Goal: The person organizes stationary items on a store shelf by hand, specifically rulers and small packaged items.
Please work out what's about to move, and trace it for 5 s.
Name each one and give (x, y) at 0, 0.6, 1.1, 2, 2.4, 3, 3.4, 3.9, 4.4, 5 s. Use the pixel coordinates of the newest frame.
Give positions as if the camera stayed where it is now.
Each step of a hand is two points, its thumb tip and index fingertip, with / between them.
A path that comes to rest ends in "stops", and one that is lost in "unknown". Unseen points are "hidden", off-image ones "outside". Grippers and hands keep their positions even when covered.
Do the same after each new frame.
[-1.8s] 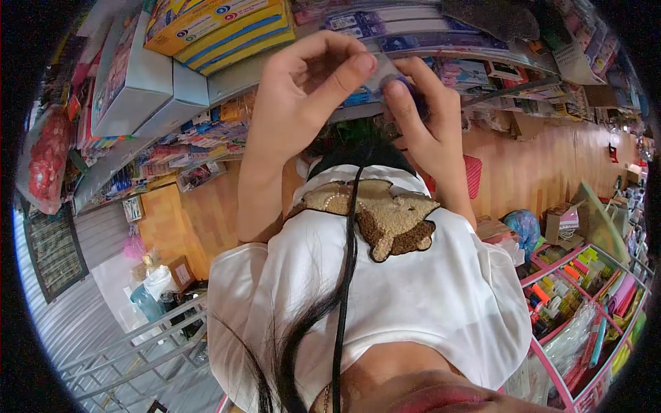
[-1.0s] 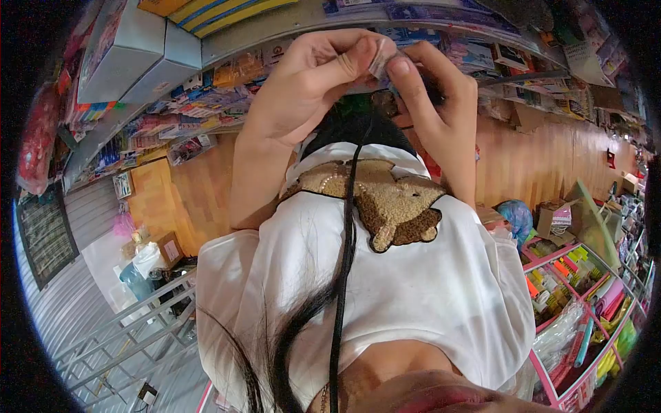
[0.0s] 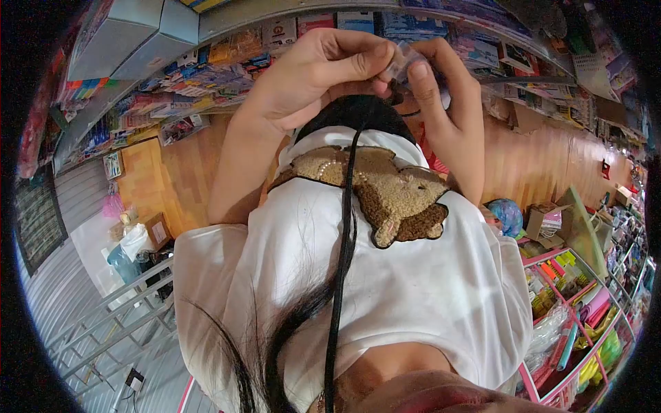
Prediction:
purple packaged ruler with pink end: (407, 70) (394, 61) (385, 61) (387, 46) (385, 47) (411, 68) (313, 32) hidden hidden hidden
left hand: (384, 51)/(395, 67) (386, 53)/(388, 60) (382, 57)/(373, 60) (365, 53)/(360, 37) (370, 38)/(367, 24) (342, 30)/(331, 21) (287, 45)/outside unknown
right hand: (409, 64)/(405, 60) (393, 52)/(390, 61) (381, 55)/(378, 64) (385, 46)/(390, 45) (384, 44)/(386, 46) (419, 30)/(404, 45) (295, 8)/(300, 4) unknown

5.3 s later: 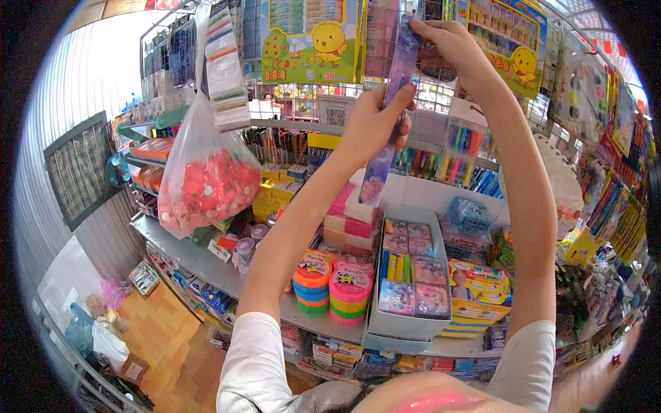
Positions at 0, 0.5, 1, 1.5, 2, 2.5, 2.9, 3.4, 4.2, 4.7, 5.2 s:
purple packaged ruler with pink end: (393, 108) (402, 123) (392, 109) (396, 104) hidden hidden hidden hidden hidden hidden hidden
purple galaxy packaged ruler: hidden hidden hidden hidden hidden (540, 344) (535, 344) (543, 351) (537, 366) (530, 376) (517, 382)
left hand: (412, 89)/(412, 108) (422, 80)/(422, 99) (399, 94)/(398, 111) (399, 111)/(381, 119) (407, 162)/(390, 148) (529, 342)/(527, 334) (523, 353)/(526, 342) (518, 357)/(511, 357) (539, 370)/(527, 361) (536, 377)/(530, 370) (524, 378)/(513, 381)
right hand: (410, 22)/(407, 34) (417, 18)/(417, 33) (399, 38)/(403, 51) (411, 87)/(427, 95) (566, 304)/(565, 306) (548, 364)/(544, 364) (546, 364)/(543, 362) (559, 354)/(555, 350) (554, 354)/(549, 353) (545, 364)/(534, 369) (534, 369)/(525, 380)

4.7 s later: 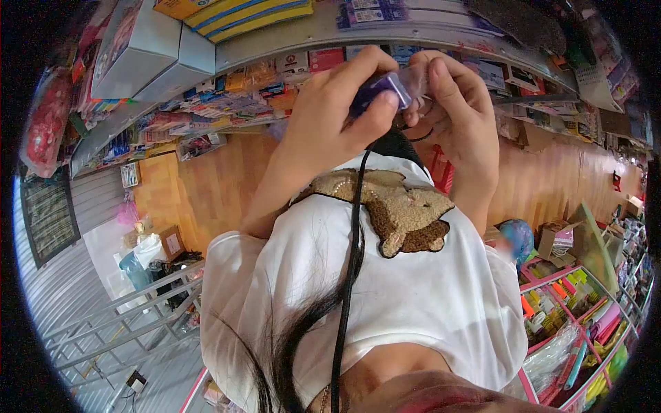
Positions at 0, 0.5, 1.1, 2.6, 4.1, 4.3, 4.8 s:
purple galaxy packaged ruler: (384, 93) (320, 106) (308, 128) (369, 100) (58, 122) hidden hidden
left hand: (407, 101)/(392, 72) (352, 93)/(332, 99) (334, 109)/(321, 122) (307, 93)/(295, 85) (114, 96)/(143, 89) unknown
right hand: (437, 65)/(406, 71) (378, 69)/(352, 102) (365, 97)/(348, 124) (409, 81)/(388, 96) unknown

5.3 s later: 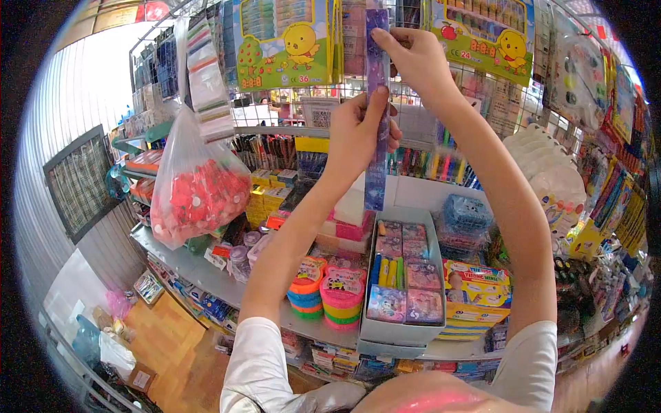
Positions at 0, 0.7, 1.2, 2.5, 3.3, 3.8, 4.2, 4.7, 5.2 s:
purple galaxy packaged ruler: (377, 108) (375, 108) (377, 123) stops
purple packaged ruler with crescent moon: hidden hidden hidden (527, 349) (533, 371) (526, 375) (524, 377) (529, 374) (529, 367)
left hand: (383, 87)/(390, 116) (377, 94)/(383, 120) (354, 175)/(332, 165) (511, 363)/(508, 352) (535, 362)/(531, 361) (528, 365)/(526, 366) stops
right hand: (375, 33)/(383, 45) (376, 49)/(389, 64) (441, 103)/(457, 134) (543, 359)/(537, 358) (528, 373)/(526, 369) (522, 379)/(518, 380) (524, 378)/(517, 383) (530, 371)/(522, 378) (529, 370)/(524, 369)

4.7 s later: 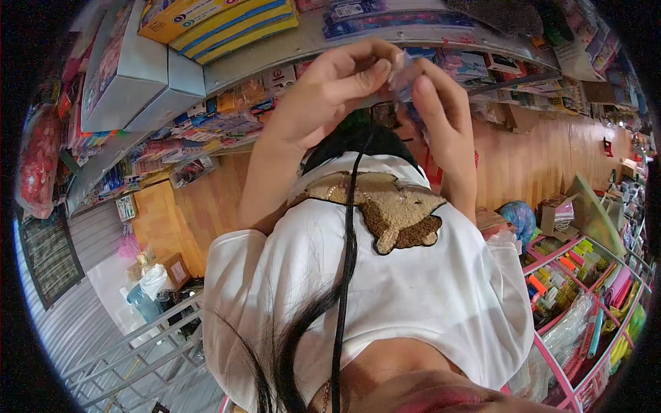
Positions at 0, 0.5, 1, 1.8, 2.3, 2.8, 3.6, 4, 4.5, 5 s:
purple packaged ruler with crescent moon: (408, 85) (410, 67) (404, 70) (376, 77) (180, 29) hidden hidden hidden hidden hidden
left hand: (385, 67)/(400, 63) (394, 67)/(393, 56) (383, 70)/(384, 51) (332, 48)/(325, 43) (128, 144)/(123, 140) (64, 153)/(62, 146) unknown
right hand: (410, 77)/(400, 94) (411, 74)/(405, 73) (402, 75)/(400, 73) (379, 65)/(375, 84) outside/(183, 23) unknown

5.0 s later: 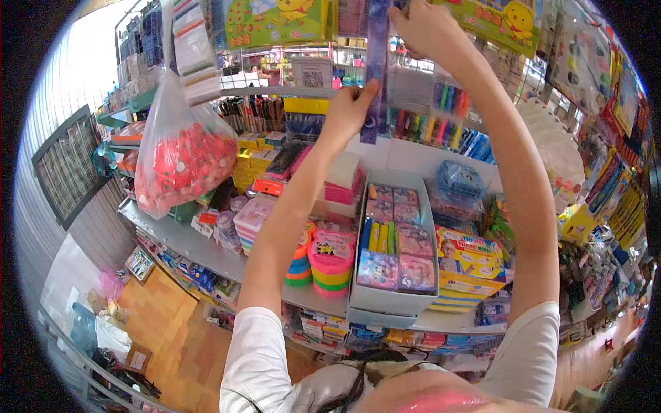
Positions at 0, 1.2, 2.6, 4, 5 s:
blue and white packaged ruler: hidden (516, 302) (523, 348) (513, 364) (512, 364)
left hand: (376, 86)/(368, 100) (514, 302)/(514, 289) (514, 335)/(510, 328) (520, 353)/(514, 356) (511, 355)/(516, 348)
right hand: (395, 9)/(419, 20) (536, 347)/(528, 348) (532, 336)/(513, 340) (516, 355)/(513, 355) (515, 354)/(509, 354)

